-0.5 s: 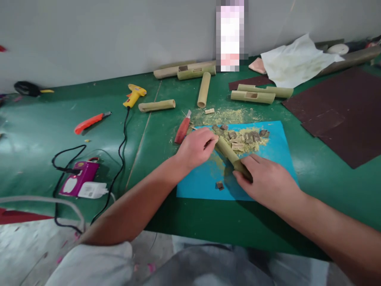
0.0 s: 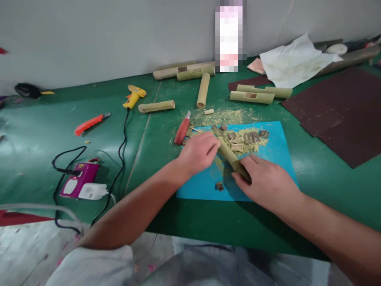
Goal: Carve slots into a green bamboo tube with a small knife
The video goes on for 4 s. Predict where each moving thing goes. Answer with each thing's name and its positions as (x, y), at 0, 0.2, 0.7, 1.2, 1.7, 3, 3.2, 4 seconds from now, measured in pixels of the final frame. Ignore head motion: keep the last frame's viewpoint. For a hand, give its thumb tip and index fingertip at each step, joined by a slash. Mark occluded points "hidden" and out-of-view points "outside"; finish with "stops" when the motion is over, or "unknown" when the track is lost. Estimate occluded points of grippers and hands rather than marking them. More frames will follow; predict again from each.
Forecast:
left hand: (223, 149)/(221, 155) (223, 149)/(220, 155) (221, 148)/(218, 154) (218, 145)/(218, 148) (219, 146)/(219, 149) (221, 149)/(219, 154) (216, 144)/(216, 146) (228, 154)/(225, 159)

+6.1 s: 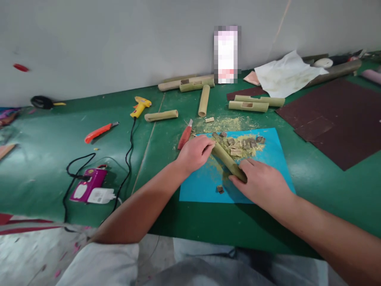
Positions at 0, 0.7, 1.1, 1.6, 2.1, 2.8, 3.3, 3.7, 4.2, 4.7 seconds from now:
left hand: (213, 145)/(214, 147) (212, 146)/(214, 146) (210, 146)/(213, 146) (210, 147)/(212, 146) (214, 146)/(215, 146) (215, 146)/(218, 145) (226, 160)/(226, 164) (225, 159)/(225, 162) (220, 152)/(220, 158) (219, 150)/(220, 153)

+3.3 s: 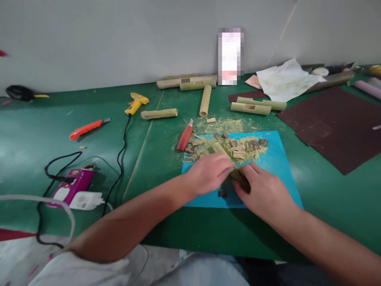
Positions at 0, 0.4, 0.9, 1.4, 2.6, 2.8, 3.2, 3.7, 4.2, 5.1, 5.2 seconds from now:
left hand: (229, 163)/(228, 167) (227, 161)/(227, 165) (223, 154)/(222, 160) (221, 151)/(222, 155) (225, 157)/(224, 163) (227, 161)/(226, 166) (214, 143)/(215, 146) (215, 146)/(216, 148) (219, 148)/(220, 149) (227, 158)/(226, 162) (227, 158)/(225, 162)
right hand: (238, 178)/(243, 183) (237, 179)/(244, 182) (237, 178)/(244, 181) (238, 179)/(246, 180) (239, 179)/(245, 182) (239, 179)/(247, 183) (239, 177)/(251, 183) (238, 178)/(250, 184) (241, 179)/(251, 183) (240, 178)/(247, 183) (240, 178)/(247, 183)

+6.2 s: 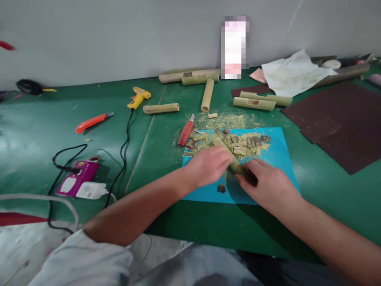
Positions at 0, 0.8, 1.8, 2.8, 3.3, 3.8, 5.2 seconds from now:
left hand: (228, 156)/(225, 162) (223, 152)/(220, 157) (223, 149)/(221, 156) (224, 155)/(223, 159) (224, 154)/(222, 160) (223, 154)/(223, 157) (225, 157)/(224, 160)

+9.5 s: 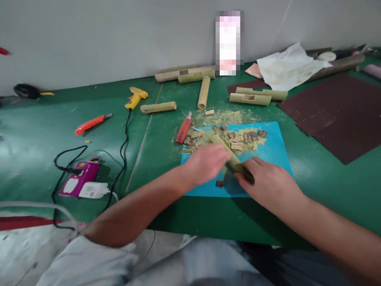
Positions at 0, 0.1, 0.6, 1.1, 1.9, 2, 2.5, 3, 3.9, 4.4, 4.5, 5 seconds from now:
left hand: (224, 149)/(222, 155) (225, 152)/(225, 157) (225, 151)/(222, 157) (224, 147)/(222, 154) (227, 155)/(224, 161) (224, 149)/(221, 156) (216, 139)/(217, 143) (213, 136)/(215, 139) (222, 151)/(223, 152) (220, 147)/(221, 149) (225, 155)/(227, 156) (224, 152)/(226, 154)
right hand: (240, 171)/(247, 175) (240, 170)/(247, 175) (240, 171)/(246, 176) (240, 171)/(247, 176) (240, 173)/(247, 176) (240, 172)/(246, 175) (242, 177)/(244, 173) (247, 174)/(246, 171) (246, 170)/(251, 173) stops

